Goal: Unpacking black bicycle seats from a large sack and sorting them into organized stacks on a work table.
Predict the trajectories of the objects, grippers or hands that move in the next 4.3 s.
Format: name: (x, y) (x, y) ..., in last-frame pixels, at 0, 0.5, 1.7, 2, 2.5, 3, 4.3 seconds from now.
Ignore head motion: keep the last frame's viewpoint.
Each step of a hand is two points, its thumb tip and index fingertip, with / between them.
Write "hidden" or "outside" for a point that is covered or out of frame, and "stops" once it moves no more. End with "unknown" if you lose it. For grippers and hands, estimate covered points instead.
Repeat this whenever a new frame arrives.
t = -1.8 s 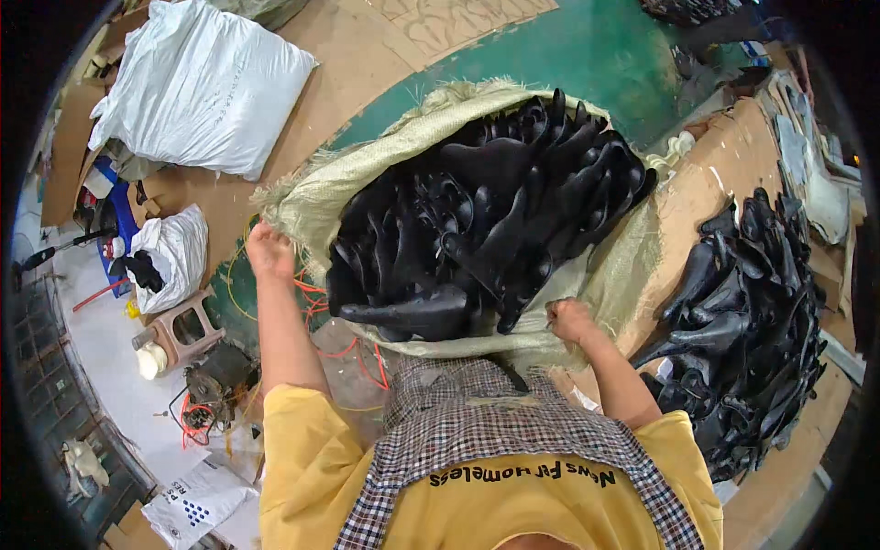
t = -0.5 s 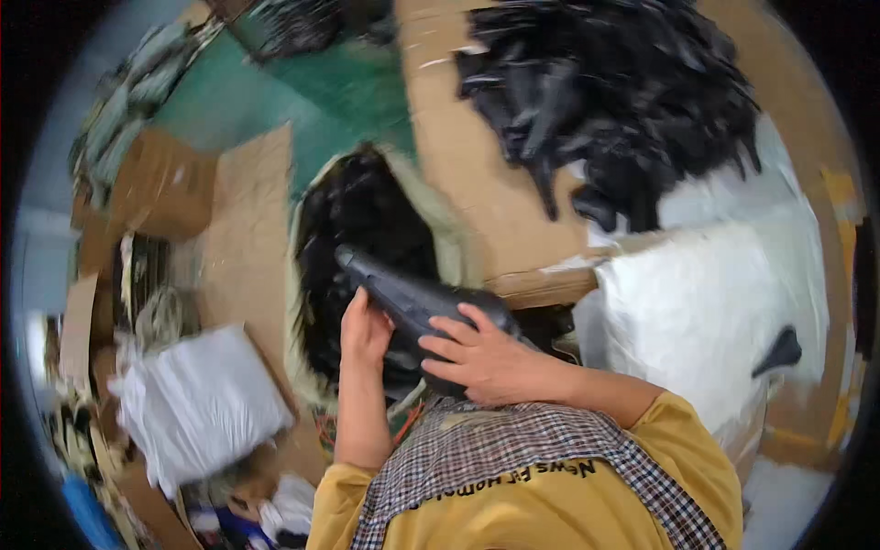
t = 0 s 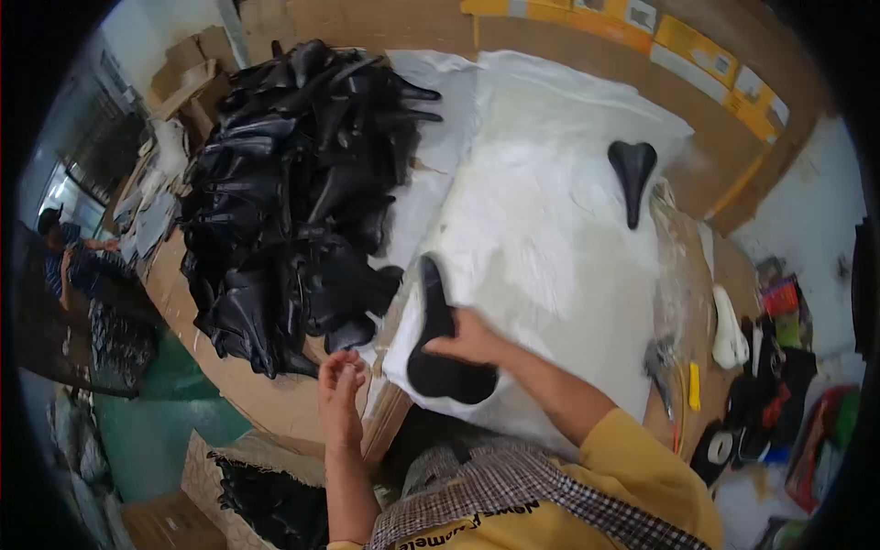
black bicycle seat: (445, 346) (544, 165) (540, 172) stops
stack of black bicycle seats: hidden hidden (269, 486) (256, 485) (253, 476) (255, 481) (260, 500)
left hand: (347, 366)/(345, 356) (364, 427)/(365, 429) (293, 526)/(298, 537) (259, 520)/(259, 528) (239, 486)/(243, 485) (239, 492)/(243, 495) (258, 521)/(241, 509)
right hand: (427, 348)/(428, 326) (559, 150)/(576, 132) (257, 443)/(243, 418) (255, 440)/(239, 422) (263, 462)/(237, 432) (280, 471)/(245, 445) (294, 498)/(264, 477)

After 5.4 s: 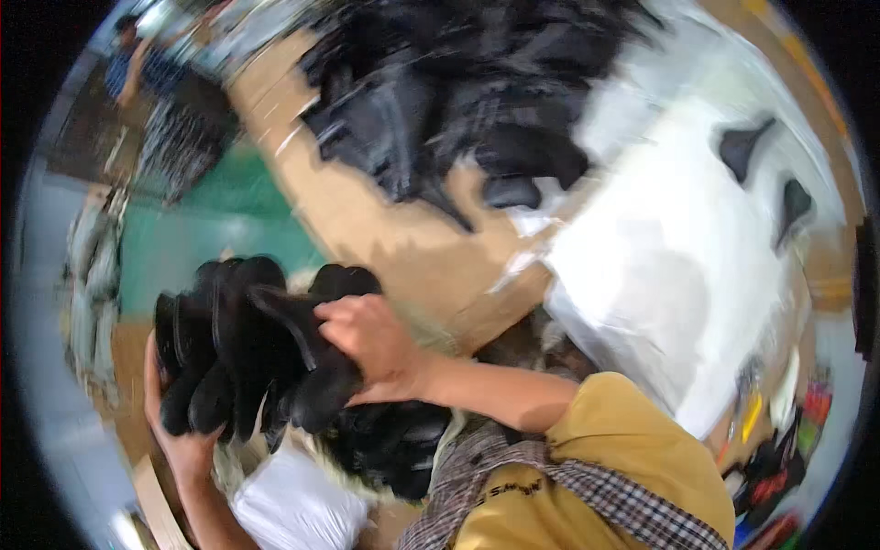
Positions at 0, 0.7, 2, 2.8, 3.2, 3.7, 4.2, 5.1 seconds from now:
stack of black bicycle seats: (261, 346) (770, 188) (745, 196) stops
black bicycle seat: hidden hidden (480, 244) (481, 247) (483, 308) (474, 379) (508, 387) (531, 412)
black bicycle seat: hidden hidden (519, 217) (608, 218) (538, 304) (531, 397) (542, 420) hidden
black bicycle seat cover: hidden hidden hidden hidden hidden (548, 124) (565, 111) hidden
left hand: (221, 394)/(160, 324) (789, 168)/(801, 159) (468, 349)/(464, 340) (443, 273)/(441, 270) (451, 333)/(456, 320) (460, 393)/(456, 371) (495, 402)/(492, 386) (529, 424)/(525, 416)
right hand: (334, 402)/(326, 330) (772, 207)/(805, 236) (519, 279)/(523, 254) (662, 233)/(648, 226) (577, 289)/(562, 288) (565, 181)/(577, 159) (593, 109)/(578, 111) (543, 364)/(543, 362)

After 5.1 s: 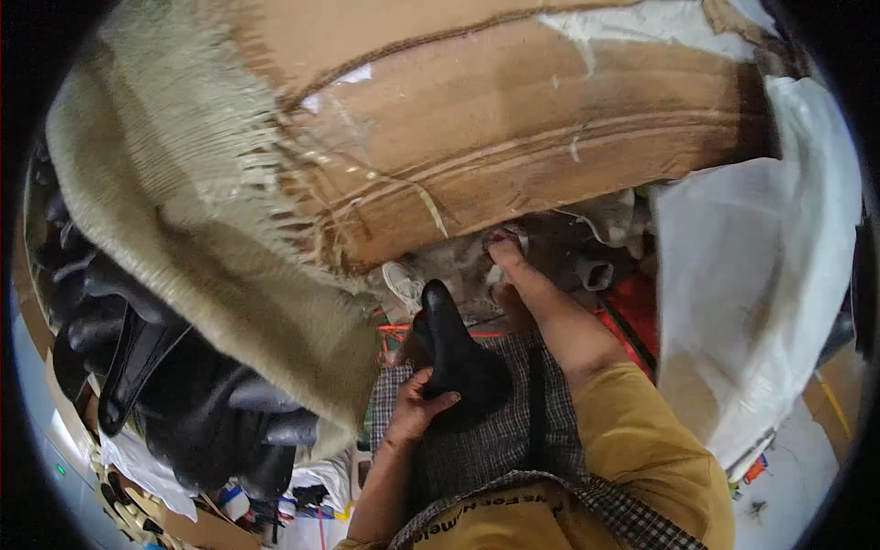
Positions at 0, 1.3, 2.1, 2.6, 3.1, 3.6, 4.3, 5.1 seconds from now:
black bicycle seat: (461, 364) (474, 336) outside (836, 399) (821, 313) stops
smartphone: hidden hidden hidden hidden hidden (671, 523) (662, 494) (662, 508)
left hand: (456, 395)/(451, 373) (444, 365)/(438, 324) outside (833, 425)/(842, 401) (828, 314)/(838, 297) unknown
right hand: (480, 257)/(480, 254) (538, 193)/(541, 187) (724, 502)/(750, 426) (831, 387)/(836, 363) (790, 387)/(793, 384) (654, 524)/(652, 526) (654, 492)/(655, 499) (659, 523)/(656, 526)

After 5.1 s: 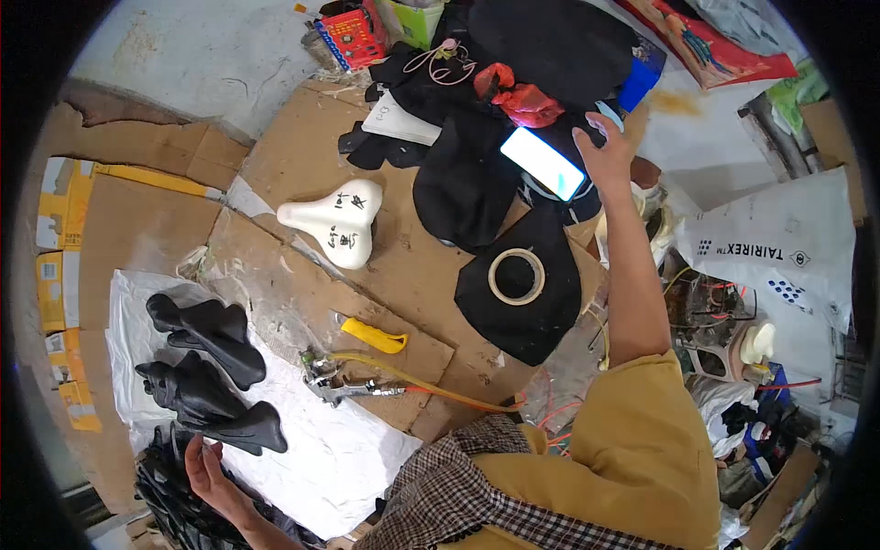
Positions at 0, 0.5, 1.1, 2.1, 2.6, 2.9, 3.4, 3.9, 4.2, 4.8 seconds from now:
stack of black bicycle seats: hidden hidden hidden outside outside outside (490, 546) outside outside outside
left hand: (205, 452)/(199, 438) (254, 455)/(267, 445) (344, 548)/(343, 542) outside (514, 533)/(525, 522) (510, 533)/(522, 523) (506, 527)/(514, 523) (519, 541)/(521, 533) outside outside
right hand: (573, 131)/(587, 115) (431, 291)/(426, 282) (359, 448)/(353, 450) outside outside outside outside outside outside outside

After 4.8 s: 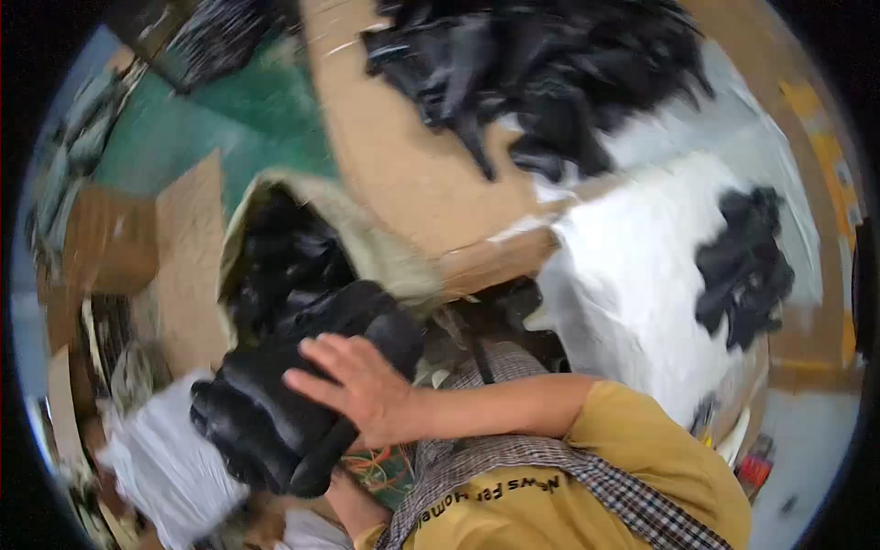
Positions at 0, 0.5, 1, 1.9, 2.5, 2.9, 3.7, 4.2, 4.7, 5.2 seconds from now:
large pale green woven sack: (309, 268) (309, 268) (309, 268) (309, 268) (309, 268) (297, 317) (304, 315) (304, 322) stops
stack of black bicycle seats: (303, 392) (583, 245) (758, 323) (736, 334) (725, 332) (740, 332) (740, 323) stops
black bicycle seat: hidden hidden hidden hidden hidden hidden hidden (335, 339) (315, 360) (625, 213)
black bicycle seat: hidden hidden hidden hidden hidden hidden hidden hidden (293, 393) (481, 281)
left hand: (305, 443)/(312, 416) (446, 178)/(477, 177) (772, 263)/(764, 266) (749, 335)/(765, 305) (692, 364)/(687, 346) (438, 346)/(428, 342) (334, 411)/(335, 409) (336, 357)/(335, 358) (315, 385)/(318, 382) (459, 281)/(455, 248)
right hand: (340, 444)/(294, 374) (651, 391)/(733, 357) (738, 363)/(759, 387) (669, 382)/(702, 381) (677, 382)/(711, 382) (745, 352)/(769, 350) (632, 274)/(635, 257) (334, 322)/(326, 301) (311, 345)/(300, 345) (643, 239)/(637, 227)

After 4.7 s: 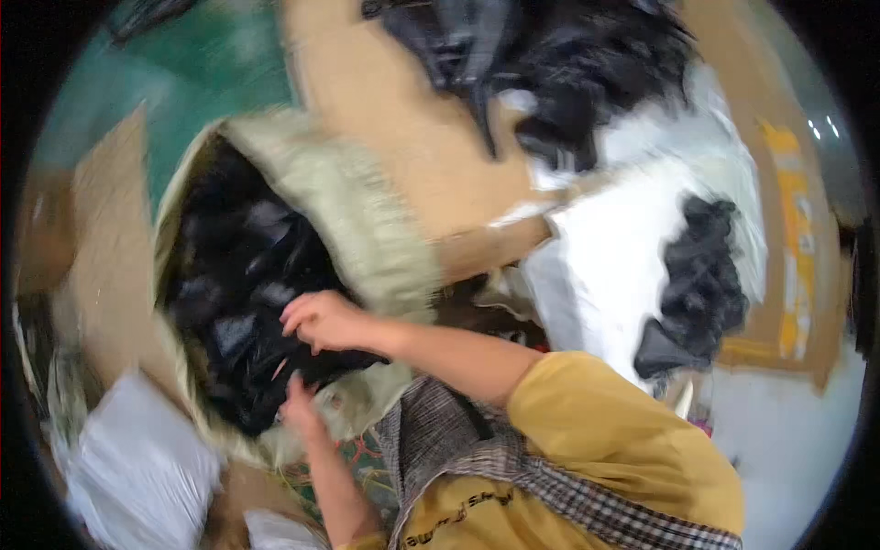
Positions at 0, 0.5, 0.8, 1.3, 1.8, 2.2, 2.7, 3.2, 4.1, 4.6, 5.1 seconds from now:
black bicycle seat: (309, 351) (666, 230) (697, 275) hidden hidden hidden hidden hidden hidden hidden hidden
black bicycle seat: (268, 385) (516, 274) (654, 276) (644, 281) stops
stack of black bicycle seats: (267, 380) (267, 380) (267, 380) (267, 380) (267, 380) (274, 382) (266, 378) (243, 374) (369, 306) (723, 189) (709, 203)
left hand: (293, 373)/(293, 368) (527, 272)/(517, 233) (694, 285)/(677, 266) (511, 273)/(502, 271) (287, 431)/(276, 436) (283, 431)/(286, 429) (284, 406)/(271, 400) (273, 401)/(260, 398) (336, 351)/(345, 316) (681, 136)/(670, 139) (693, 169)/(672, 173)
right hand: (303, 332)/(288, 332) (676, 254)/(669, 243) (724, 271)/(717, 271) (681, 228)/(675, 219) (333, 369)/(319, 351) (330, 357)/(310, 330) (313, 380)/(291, 331) (274, 384)/(263, 334) (498, 400)/(544, 283) (703, 212)/(729, 234) (676, 203)/(693, 221)

